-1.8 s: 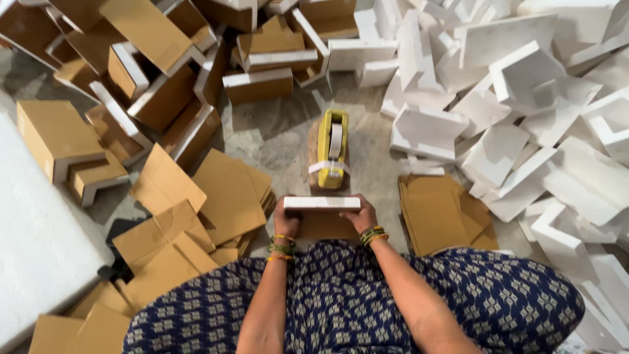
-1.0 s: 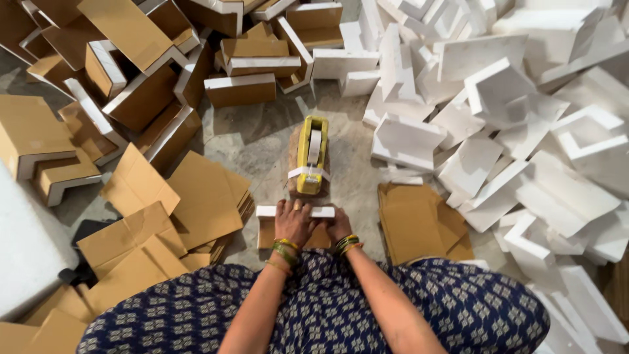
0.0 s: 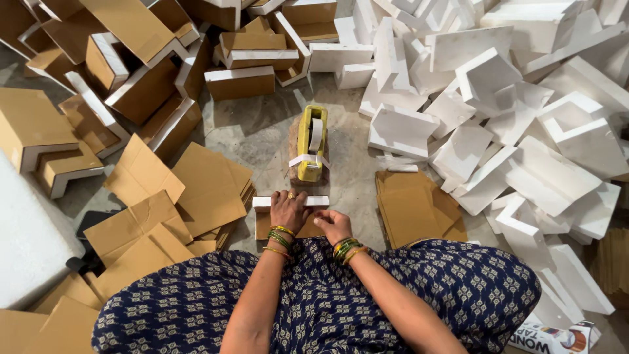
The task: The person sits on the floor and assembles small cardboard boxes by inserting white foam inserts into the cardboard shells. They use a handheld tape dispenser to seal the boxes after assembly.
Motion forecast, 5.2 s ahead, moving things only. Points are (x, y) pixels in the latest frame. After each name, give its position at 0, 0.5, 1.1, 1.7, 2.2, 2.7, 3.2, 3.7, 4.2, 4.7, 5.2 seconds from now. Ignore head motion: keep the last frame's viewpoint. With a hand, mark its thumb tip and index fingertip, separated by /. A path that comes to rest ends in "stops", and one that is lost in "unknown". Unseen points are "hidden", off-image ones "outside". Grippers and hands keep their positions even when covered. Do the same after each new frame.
cardboard-lined foam corner piece: (291, 213) (292, 215) (289, 214) (290, 217) (309, 216) (316, 215) (325, 216) (324, 213) (324, 217) (324, 220) (304, 206)
left hand: (309, 211)/(304, 196) (317, 210)/(304, 200) (313, 212)/(302, 195) (311, 212)/(297, 197) (285, 213)/(283, 202) (286, 209)/(288, 197) (291, 206)/(295, 196) (297, 208)/(292, 192) (300, 212)/(295, 200) (304, 216)/(298, 190) (295, 211)/(283, 189)
right hand: (315, 219)/(316, 214) (312, 216)/(317, 212) (311, 192)/(314, 194) (336, 202)/(326, 191) (342, 210)/(334, 201) (314, 165)/(318, 165) (297, 221)/(298, 220) (304, 216)/(312, 216) (304, 193)/(312, 195) (308, 190)/(315, 191) (301, 203)/(307, 192)

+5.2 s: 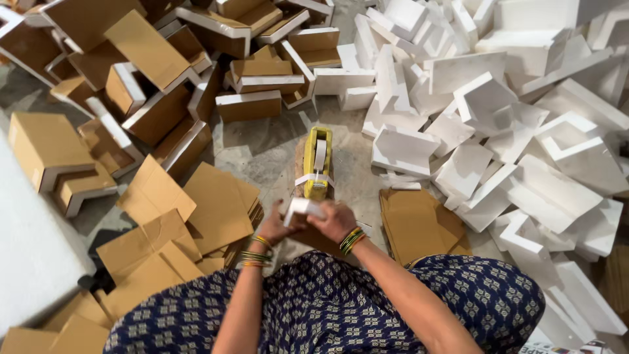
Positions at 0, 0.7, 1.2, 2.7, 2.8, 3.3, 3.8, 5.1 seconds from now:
cardboard-lined foam corner piece: (311, 221) (298, 233) (291, 228) (290, 230) (291, 235) (317, 234) (325, 232) (330, 228)
left hand: (301, 226)/(290, 205) (304, 226)/(308, 217) (297, 221)/(304, 210) (311, 230)/(303, 214) (313, 229)/(303, 215) (340, 234)/(330, 216) (303, 225)/(305, 209) (307, 224)/(303, 208)
right hand: (308, 218)/(313, 207) (330, 186)/(328, 183) (324, 235)/(325, 232) (315, 210)/(320, 212) (317, 215)/(321, 219) (350, 227)/(341, 210) (329, 224)/(342, 204) (372, 226)/(368, 228)

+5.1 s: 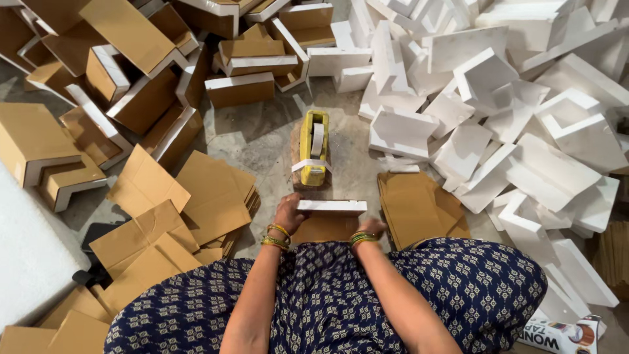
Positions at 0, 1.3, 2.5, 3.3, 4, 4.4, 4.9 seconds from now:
cardboard-lined foam corner piece: (330, 217) (329, 227) (295, 219) hidden hidden hidden hidden
white L-shaped foam insert: (402, 133) (402, 133) (402, 133) (406, 131) (329, 193) (289, 181) (366, 157)
plain brown cardboard sheet: (213, 196) (213, 196) (213, 196) (213, 196) (195, 180) (221, 155) (238, 145)
left hand: (307, 214)/(302, 197) (314, 219)/(307, 190) (273, 198)/(274, 204) (252, 232)/(246, 221) (219, 190)/(211, 175) (168, 174)/(181, 180) (260, 200)/(271, 191)
right hand: (373, 213)/(369, 216) (317, 198)/(322, 198) (379, 180)/(378, 181) (398, 143)/(403, 123) (354, 189)/(354, 173) (315, 179)/(322, 161) (366, 143)/(354, 138)

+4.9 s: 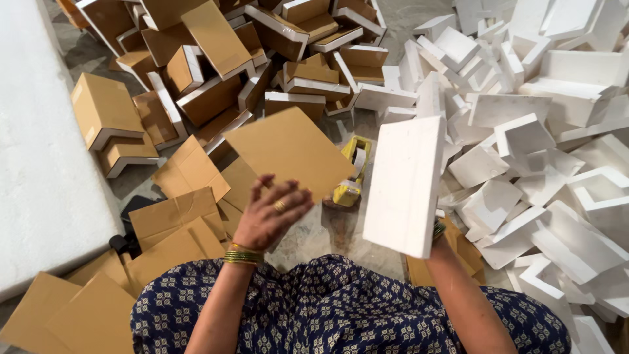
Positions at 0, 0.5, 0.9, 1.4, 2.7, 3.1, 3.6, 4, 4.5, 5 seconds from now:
white L-shaped foam insert: (405, 185) (389, 174) (354, 196) (335, 200) (338, 207) (316, 202) (329, 229) stops
plain brown cardboard sheet: (289, 155) (329, 179) (311, 185) (306, 165) (353, 159) (322, 159) hidden hidden hidden hidden
left hand: (297, 209)/(311, 202) (301, 213)/(267, 161) (296, 196)/(306, 194) (293, 202)/(296, 194) (326, 227)/(318, 214) (309, 215)/(300, 208) (330, 238)/(330, 245) (325, 235)/(326, 233) (192, 222)/(199, 210) (211, 246)/(211, 236)
right hand: (401, 173)/(389, 167) (405, 162)/(388, 165) (363, 177)/(363, 169) (354, 182)/(364, 168) (396, 186)/(383, 159) (338, 229)/(353, 191) (340, 227)/(345, 205) (340, 230)/(341, 211) stops

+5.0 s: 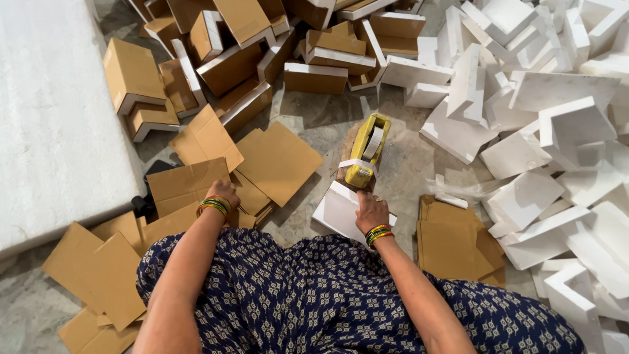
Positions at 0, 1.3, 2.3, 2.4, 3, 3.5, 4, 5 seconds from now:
white L-shaped foam insert: (349, 213) (361, 206) (345, 192) (345, 190) (353, 194) (361, 201) (358, 206) (344, 200)
creased brown cardboard sheet: (191, 187) (339, 225) (354, 218) (353, 218) (365, 221) (369, 216) (367, 214) (356, 207)
left hand: (229, 213)/(231, 203) (311, 217)/(304, 213) (327, 217)/(320, 215) (329, 217)/(325, 221) (345, 215)/(346, 178) (343, 212)/(345, 186) (339, 211)/(342, 186) (322, 182)/(321, 185)
right hand: (357, 212)/(359, 193) (374, 186)/(362, 192) (352, 221)/(361, 197) (353, 220)/(360, 195) (354, 218)/(363, 202) (378, 225)/(382, 205) (381, 222)/(378, 204) (358, 215)/(368, 206)

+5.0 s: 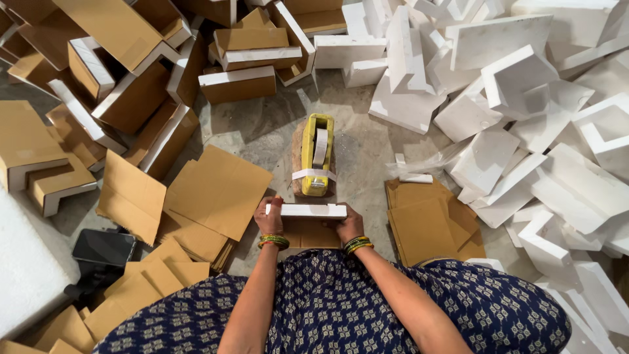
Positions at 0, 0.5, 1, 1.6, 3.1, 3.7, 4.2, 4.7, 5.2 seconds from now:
white L-shaped foam insert: (307, 210) (302, 213) (295, 218) (297, 216) (287, 226) (295, 224) (317, 216) (321, 214) (323, 214)
creased brown cardboard sheet: (310, 233) (306, 237) (302, 242) (301, 242) (294, 251) (298, 246) (316, 240) (319, 238) (323, 240)
left hand: (278, 198)/(279, 201) (320, 217)/(312, 204) (311, 224)/(307, 211) (311, 224)/(307, 211) (311, 234)/(300, 215) (314, 232)/(304, 214) (338, 228)/(328, 210) (296, 219)/(298, 197) (301, 221)/(299, 204)
right hand: (325, 222)/(332, 210) (320, 223)/(327, 210) (316, 171)/(318, 172) (321, 231)/(323, 227) (317, 193)/(317, 191) (316, 210)/(318, 207) (346, 230)/(349, 214) (343, 233)/(356, 218) (318, 179)/(322, 177)

